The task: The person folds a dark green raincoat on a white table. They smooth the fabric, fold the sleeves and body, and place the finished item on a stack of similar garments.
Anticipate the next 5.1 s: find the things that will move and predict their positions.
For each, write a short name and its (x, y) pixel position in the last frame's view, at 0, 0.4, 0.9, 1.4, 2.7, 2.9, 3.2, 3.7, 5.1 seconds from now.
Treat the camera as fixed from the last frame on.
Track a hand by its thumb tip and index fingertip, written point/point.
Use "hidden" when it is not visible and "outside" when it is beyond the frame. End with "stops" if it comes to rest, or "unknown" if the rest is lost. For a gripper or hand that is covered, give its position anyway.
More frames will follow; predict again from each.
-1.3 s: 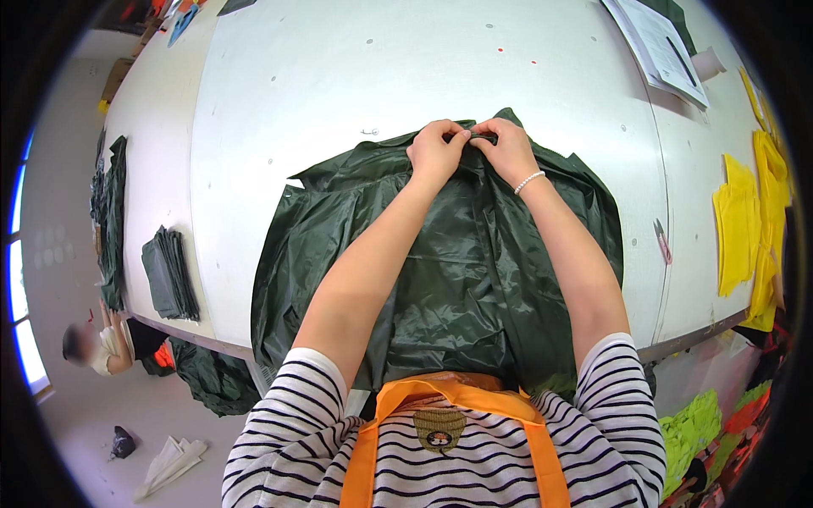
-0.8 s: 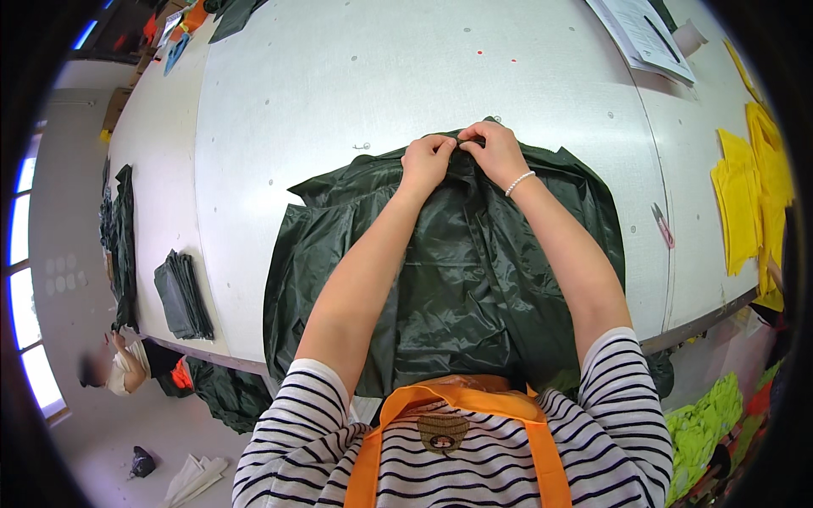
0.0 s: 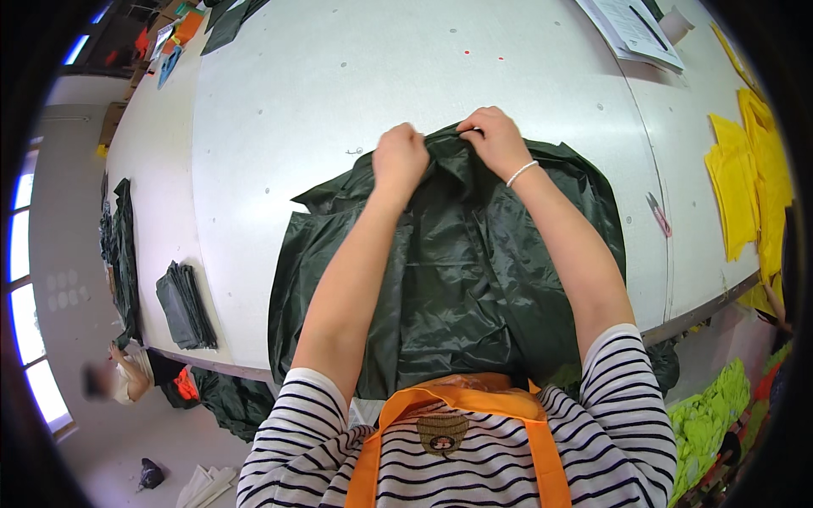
dark green raincoat: (447, 260) (443, 257) (444, 269) (398, 321) (374, 383) (374, 384) (373, 388) (377, 388) (405, 365)
pink thread snips: (658, 215) (658, 215) (656, 218) (334, 315) (245, 411) (244, 413) (231, 428) (250, 439) (276, 374)
left hand: (418, 137)/(410, 141) (327, 184)/(307, 176) (332, 230)/(331, 228) (314, 258)/(312, 246) (302, 301)/(301, 288) (304, 303)/(302, 290) (310, 305)/(299, 307) (315, 308)/(311, 295) (292, 295)/(291, 283)
right hand: (466, 134)/(465, 131) (518, 134)/(517, 122) (655, 218)/(661, 214) (374, 266)/(377, 239) (308, 304)/(311, 288) (309, 302)/(313, 286) (302, 298)/(292, 283) (312, 308)/(297, 303) (323, 277)/(338, 258)

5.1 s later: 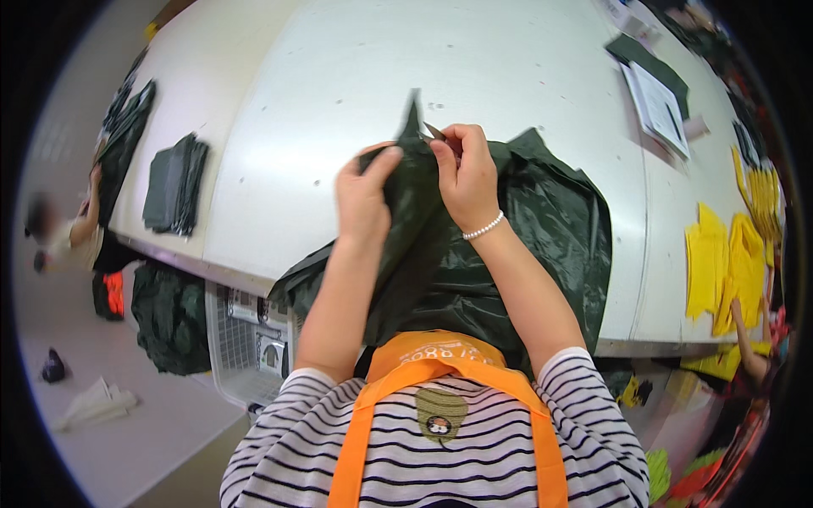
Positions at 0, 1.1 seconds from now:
dark green raincoat: (457, 254) (537, 236)
pink thread snips: (441, 137) (604, 180)
left hand: (386, 151)/(385, 145) (562, 157)/(574, 143)
right hand: (432, 143)/(449, 137) (593, 180)/(591, 171)

